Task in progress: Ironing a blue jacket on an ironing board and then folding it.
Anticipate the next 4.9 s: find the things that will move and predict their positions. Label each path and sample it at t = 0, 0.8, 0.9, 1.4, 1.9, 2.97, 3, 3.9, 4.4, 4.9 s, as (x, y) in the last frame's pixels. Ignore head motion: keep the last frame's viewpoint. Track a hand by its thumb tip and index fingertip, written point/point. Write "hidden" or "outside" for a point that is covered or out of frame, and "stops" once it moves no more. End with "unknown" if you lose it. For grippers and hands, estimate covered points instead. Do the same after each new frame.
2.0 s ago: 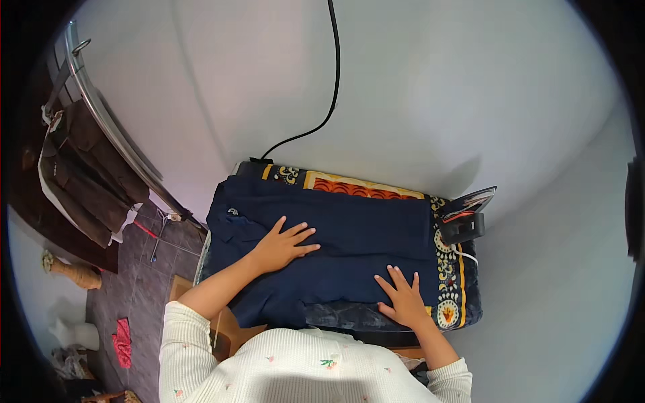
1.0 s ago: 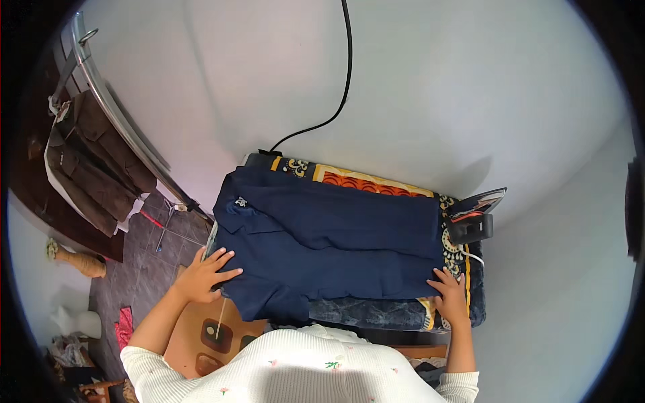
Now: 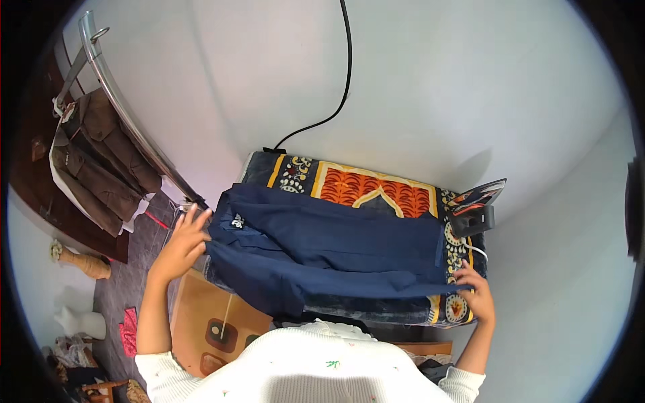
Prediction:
navy blue jacket: (328, 249) (333, 236) (333, 236) (332, 236) (330, 237) (324, 226) stops
black and silver clothes iron: (474, 210) (474, 210) (474, 210) (474, 210) (474, 210) (474, 210) (474, 210) (467, 204) (355, 239) (380, 240)
left hand: (202, 247)/(206, 244) (250, 191)/(246, 194) (251, 191)/(247, 193) (240, 223)/(251, 204) (276, 209)/(277, 209) (286, 232)/(288, 208) (283, 232)/(286, 209) (278, 235)/(284, 213) (275, 232)/(279, 212) (272, 232)/(276, 213)
right hand: (459, 294)/(456, 286) (435, 244)/(447, 235) (421, 238)/(433, 221) (354, 252)/(357, 229) unknown

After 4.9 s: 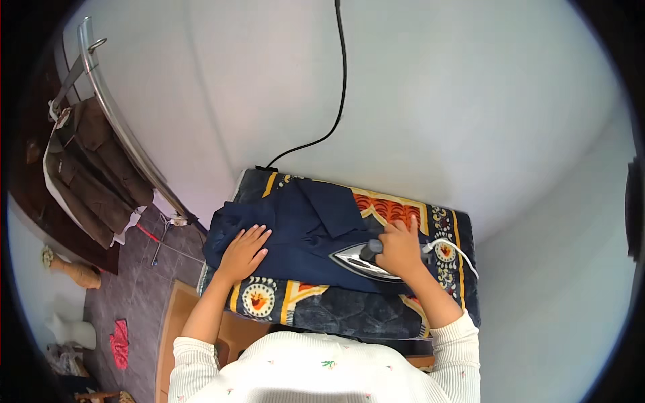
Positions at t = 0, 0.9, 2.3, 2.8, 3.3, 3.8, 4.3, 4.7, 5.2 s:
black and silver clothes iron: (372, 259) (359, 271) (256, 261) (346, 265) (430, 273) (457, 216) (454, 221) stops
left hand: (265, 250)/(269, 232) (258, 249)/(265, 232) (214, 255)/(213, 256) (209, 255)/(208, 255) (220, 250)/(210, 234) (288, 255)/(285, 231) unknown
right hand: (382, 252)/(384, 244) (371, 266)/(370, 255) (246, 260)/(264, 247) (340, 255)/(357, 250) (433, 261)/(442, 262) (466, 225)/(477, 224) (455, 239)/(472, 240) (415, 253)/(432, 245) (336, 233)/(337, 215)

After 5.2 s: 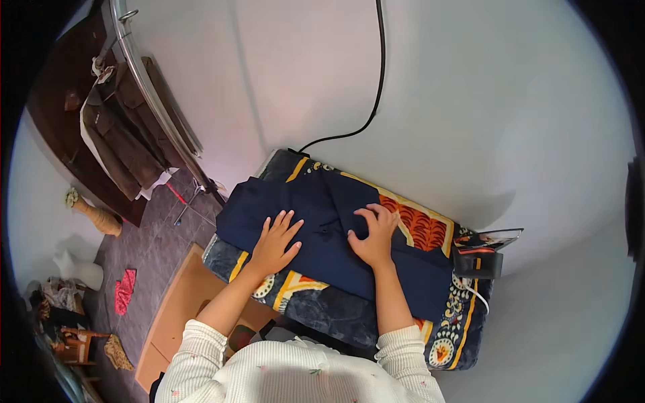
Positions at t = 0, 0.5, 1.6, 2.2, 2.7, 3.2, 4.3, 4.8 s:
navy blue jacket: (328, 242) (329, 242) (339, 251) (340, 251) (340, 249) (328, 250) stops
left hand: (299, 245)/(300, 222) (299, 243)/(300, 220) (253, 249)/(265, 241) (244, 244)/(261, 238) (241, 230)/(261, 203) (330, 253)/(339, 226) (324, 253)/(332, 224) (327, 252)/(333, 221)
right hand: (353, 232)/(358, 214) (376, 223)/(371, 213) (446, 288)/(445, 280) (431, 289)/(438, 293) (432, 287)/(441, 284) (384, 262)/(399, 245) (499, 264)/(530, 254) (493, 262)/(497, 267)

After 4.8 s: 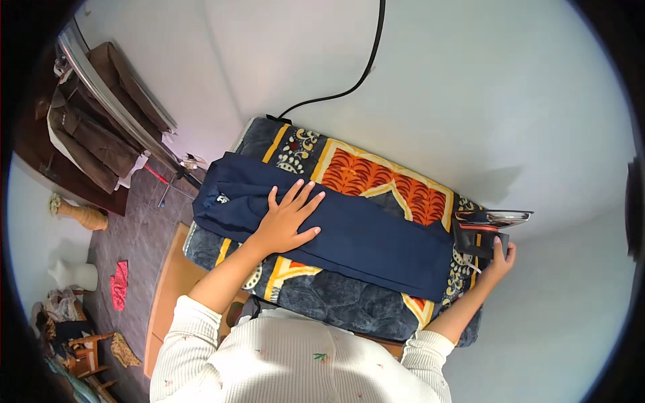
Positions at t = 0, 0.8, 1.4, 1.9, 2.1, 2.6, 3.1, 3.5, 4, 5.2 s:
black and silver clothes iron: (485, 233) (369, 243) (363, 233) (345, 235) (391, 247) (304, 215) (336, 222) (267, 214) (264, 209) (411, 266)
left hand: (316, 230)/(320, 195) (293, 225)/(296, 195) (269, 213)/(273, 189) (258, 207)/(262, 185) (257, 207)/(260, 185) (237, 207)/(238, 187) (229, 201)/(224, 202) (225, 198)/(219, 203) (221, 206)/(219, 205) (212, 204)/(211, 203)
right hand: (494, 237)/(498, 243) (393, 239)/(387, 217) (398, 226)/(390, 208) (373, 222)/(370, 215) (415, 236)/(412, 222) (331, 205)/(324, 189) (363, 206)/(349, 186) (284, 198)/(279, 190) (280, 194)/(271, 185) (434, 261)/(432, 249)

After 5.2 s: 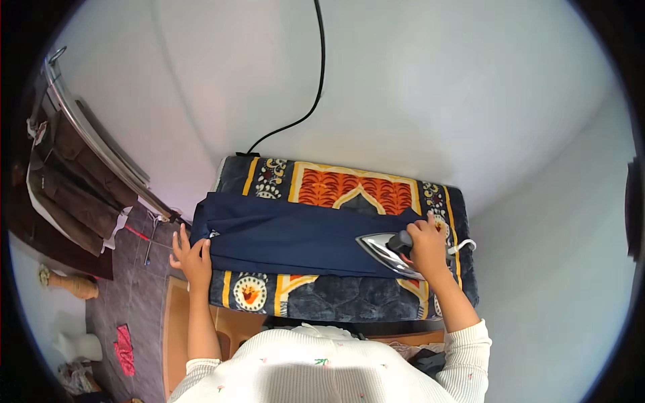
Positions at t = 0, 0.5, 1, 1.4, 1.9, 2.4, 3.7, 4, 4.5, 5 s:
navy blue jacket: (309, 237) (309, 237) (309, 237) (309, 237) (309, 237) (319, 234) (313, 239) (326, 242) (330, 248) (324, 250)
black and silver clothes iron: (397, 251) (452, 199) stops
left hand: (206, 243)/(204, 242) (307, 237)/(303, 208) (309, 237)/(307, 212) (314, 248)/(315, 222) (297, 275)/(309, 244) (277, 257)/(303, 241) (382, 239)/(378, 218) (394, 241)/(393, 221) (352, 201)/(344, 199) (340, 215)/(333, 189)
right hand: (416, 242)/(410, 231) (468, 207)/(473, 198) (454, 211)/(473, 209) (346, 249)/(348, 223) (367, 273)/(359, 247) (424, 261)/(417, 242) (398, 248)/(423, 244) (425, 252)/(440, 249) (370, 234)/(373, 230) (388, 220)/(403, 199)

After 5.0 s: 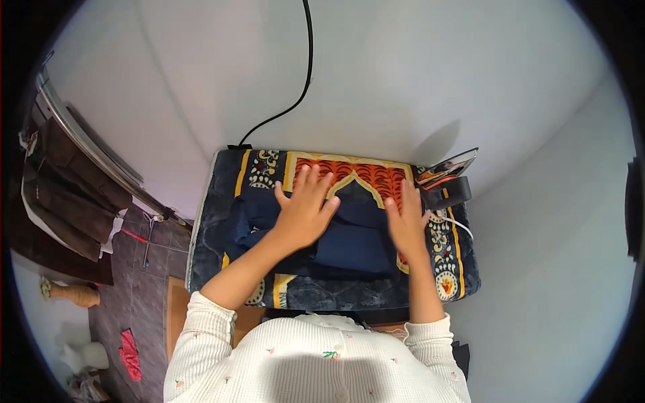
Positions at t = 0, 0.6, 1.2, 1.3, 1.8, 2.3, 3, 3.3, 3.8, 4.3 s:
navy blue jacket: (319, 238) (310, 235) (310, 235) (310, 235) (310, 235) (310, 235) (310, 235) (317, 237) (355, 239) (313, 236)
left hand: (333, 202)/(324, 177) (324, 242)/(312, 210) (317, 262)/(316, 225) (330, 275)/(324, 227) (327, 271)/(340, 236) (338, 236)/(327, 206) (333, 237)/(324, 210) (344, 239)/(335, 211) (372, 241)/(373, 220) (290, 229)/(276, 208)
right hand: (381, 204)/(396, 183) (355, 234)/(360, 214) (357, 235)/(359, 212) (351, 229)/(357, 206) (343, 228)/(350, 206) (338, 246)/(337, 223) (374, 242)/(390, 250) (389, 243)/(400, 249) (411, 236)/(426, 237) (304, 195)/(311, 191)

